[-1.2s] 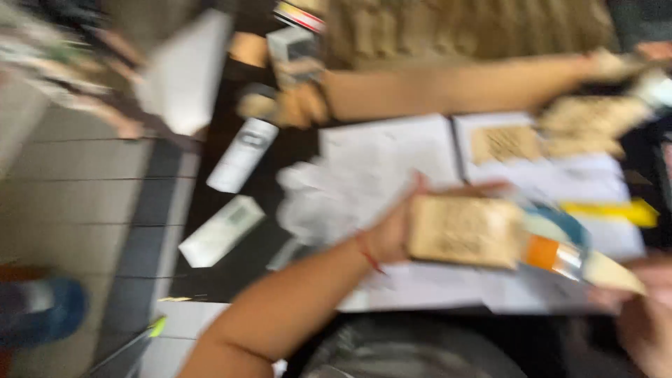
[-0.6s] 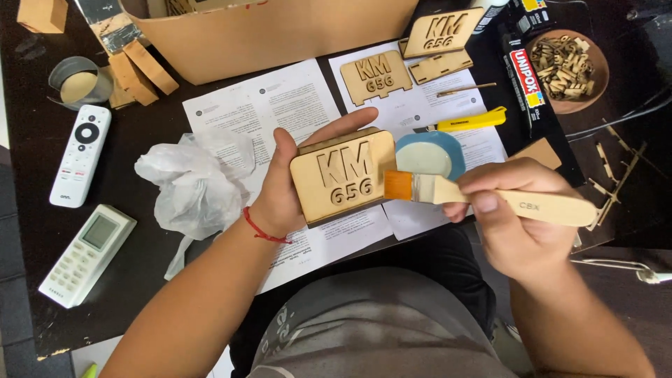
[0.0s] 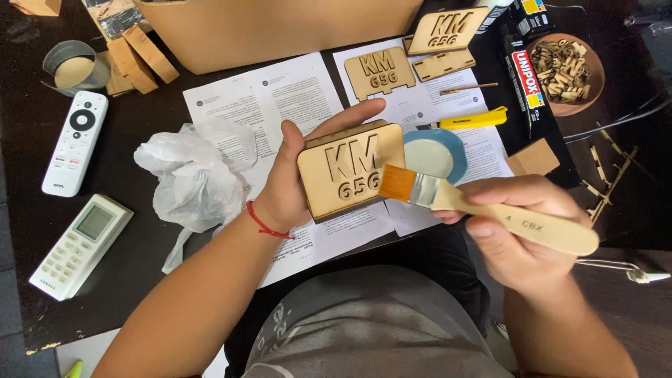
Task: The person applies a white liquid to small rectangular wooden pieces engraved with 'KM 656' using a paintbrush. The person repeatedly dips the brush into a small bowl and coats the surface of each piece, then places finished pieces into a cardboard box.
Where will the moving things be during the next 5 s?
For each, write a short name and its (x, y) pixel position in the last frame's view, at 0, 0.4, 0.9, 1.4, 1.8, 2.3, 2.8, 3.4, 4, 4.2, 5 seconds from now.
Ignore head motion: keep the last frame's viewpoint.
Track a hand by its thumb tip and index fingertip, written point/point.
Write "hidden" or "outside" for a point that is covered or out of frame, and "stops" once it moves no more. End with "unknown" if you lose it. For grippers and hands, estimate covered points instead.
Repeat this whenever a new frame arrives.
wooden KM 656 holder: (352, 170) (356, 176) (355, 177) (355, 179) (354, 178) (359, 181) (357, 181) (359, 181) (353, 174) (353, 173) (340, 149)
flat paintbrush with wooden handle: (488, 212) (493, 170) (492, 164) (495, 168) (482, 166) (471, 168) (525, 169) (444, 185) (484, 165) (415, 211) (550, 155)
left hand: (288, 123)/(382, 107) (294, 125)/(392, 121) (291, 124)/(393, 126) (292, 125)/(394, 127) (290, 124)/(393, 126) (295, 131)/(397, 130) (294, 128)/(397, 128) (298, 130)/(395, 129) (276, 140)/(385, 116) (276, 142)/(381, 111) (262, 127)/(350, 88)
right hand: (475, 223)/(481, 191) (488, 179)/(475, 159) (488, 164)/(478, 151) (489, 169)/(480, 156) (484, 168)/(477, 156) (468, 167)/(458, 155) (517, 169)/(512, 162) (438, 181)/(431, 176) (466, 165)/(462, 158) (409, 210)/(404, 196) (527, 156)/(519, 144)

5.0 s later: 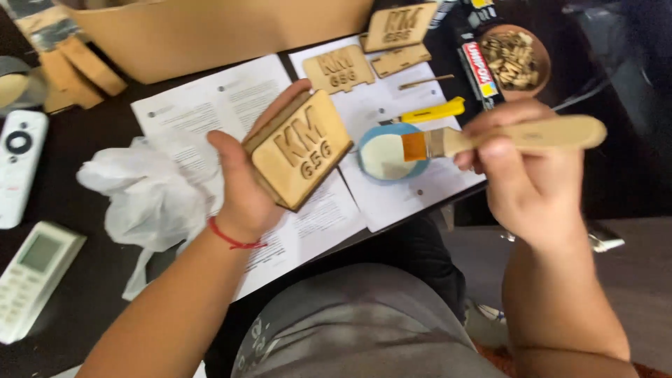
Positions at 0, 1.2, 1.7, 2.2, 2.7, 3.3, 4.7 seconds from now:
wooden KM 656 holder: (300, 150) (325, 159) (329, 165) (327, 164) (325, 162) (323, 160) (330, 172)
flat paintbrush with wooden handle: (501, 140) (482, 122) (420, 146) (398, 176) (396, 188) (364, 212) (381, 256)
left hand: (212, 134)/(306, 87) (255, 120)/(336, 109) (262, 126)/(344, 116) (260, 131)/(338, 109) (261, 137)/(331, 102) (255, 133)/(330, 101) (262, 135)/(352, 117)
right hand: (480, 143)/(473, 132) (502, 103)/(475, 118) (430, 146)/(408, 141) (391, 182)/(379, 167) (380, 197)/(371, 179) (351, 221)/(340, 203) (369, 271)/(362, 260)

